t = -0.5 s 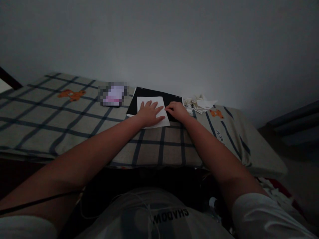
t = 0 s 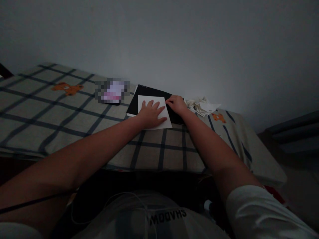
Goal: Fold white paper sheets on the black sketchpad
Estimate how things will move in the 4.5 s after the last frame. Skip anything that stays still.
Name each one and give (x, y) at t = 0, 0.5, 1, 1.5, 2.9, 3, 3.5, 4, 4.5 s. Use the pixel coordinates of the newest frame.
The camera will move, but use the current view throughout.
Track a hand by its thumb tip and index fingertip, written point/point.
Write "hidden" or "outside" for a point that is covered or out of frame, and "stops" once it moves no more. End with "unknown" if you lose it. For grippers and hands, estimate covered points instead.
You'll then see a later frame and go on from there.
white paper sheet: (154, 112) (154, 112) (153, 112) (154, 111) (153, 111) (154, 111) (153, 111) (154, 109) (161, 101)
left hand: (167, 118)/(164, 107) (167, 118)/(164, 107) (168, 114)/(165, 106) (164, 112)/(164, 106) (171, 117)/(166, 105) (171, 118)/(166, 105) (171, 123)/(166, 104) (171, 116)/(167, 98) (152, 92)/(147, 80)
right hand: (166, 102)/(164, 103) (166, 97)/(164, 100) (165, 99)/(164, 101) (167, 108)/(166, 110) (174, 126)/(172, 127) (174, 127)/(172, 128) (175, 114)/(173, 116) (169, 103)/(169, 101) (175, 101)/(174, 100)

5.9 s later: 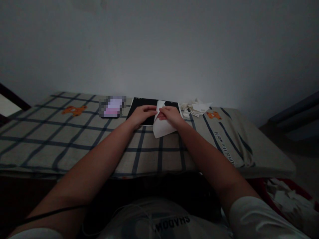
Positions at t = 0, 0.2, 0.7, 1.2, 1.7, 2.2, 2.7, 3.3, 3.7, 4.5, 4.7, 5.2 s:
white paper sheet: (163, 122) (163, 122) (157, 112) (153, 116) (155, 117) (155, 120) stops
left hand: (158, 113)/(157, 108) (159, 115)/(158, 104) (145, 108)/(148, 104) (138, 111)/(133, 99) (160, 119)/(161, 111) (159, 120)/(159, 111) (150, 115)/(152, 111) (151, 112)/(154, 107) (152, 112)/(155, 106) (153, 112)/(156, 107) (153, 112)/(155, 106) (152, 113)/(153, 107)
right hand: (158, 109)/(158, 112) (156, 108)/(160, 112) (167, 100)/(168, 103) (172, 109)/(173, 109) (171, 113)/(170, 109) (160, 114)/(156, 107) (159, 118)/(158, 109) (157, 117)/(156, 109) (157, 117)/(156, 107) (154, 117)/(155, 109) (155, 117)/(156, 109) (158, 116)/(158, 109)

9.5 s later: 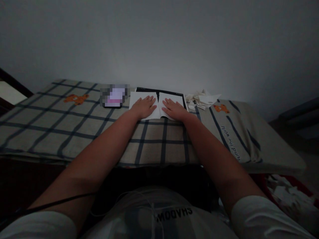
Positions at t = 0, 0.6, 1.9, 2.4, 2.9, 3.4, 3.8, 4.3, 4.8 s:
white paper sheet: (158, 107) (158, 107) (156, 108) (143, 105) (144, 104) (143, 102) (153, 96) (157, 96) (158, 97)
right hand: (163, 109)/(162, 102) (164, 109)/(164, 102) (164, 112)/(164, 103) (165, 113)/(164, 103) (164, 111)/(163, 107) (164, 110)/(162, 107) (165, 92)/(161, 99) (169, 91)/(168, 94) (177, 87)/(173, 92)

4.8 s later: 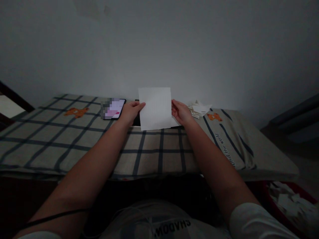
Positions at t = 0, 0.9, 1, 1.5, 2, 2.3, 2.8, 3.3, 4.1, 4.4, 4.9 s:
white paper sheet: (156, 108) (160, 117) (158, 122) (158, 139) (157, 137) (158, 137) (156, 133) stops
left hand: (145, 104)/(144, 106) (148, 105)/(150, 98) (152, 107)/(156, 101) (156, 116)/(156, 118) (153, 116)/(154, 117) (155, 119)/(155, 120) (155, 117)/(154, 118) (155, 117)/(155, 118) (156, 118)/(156, 120) stops
right hand: (172, 99)/(169, 103) (164, 106)/(165, 108) (163, 107)/(164, 108) (157, 119)/(159, 122) (159, 120)/(162, 123) (159, 121)/(160, 123) (158, 120)/(161, 122) stops

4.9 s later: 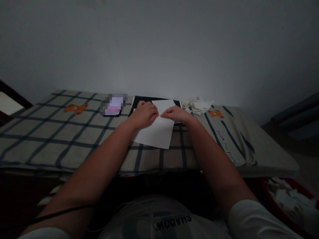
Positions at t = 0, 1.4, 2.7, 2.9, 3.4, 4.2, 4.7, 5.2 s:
white paper sheet: (155, 130) (154, 129) (162, 130) (162, 130) stops
left hand: (158, 115)/(157, 116) (150, 112)/(151, 114) (153, 112)/(153, 114) (154, 112)/(155, 114) (153, 112)/(154, 114) (155, 114)/(156, 115) (155, 113)/(155, 113) (156, 113)/(154, 116)
right hand: (161, 116)/(164, 120) (164, 115)/(165, 117) (163, 114)/(162, 116) (162, 115)/(161, 117) (160, 115)/(160, 117) (160, 114)/(160, 116) (159, 113)/(158, 113) (158, 113)/(157, 113)

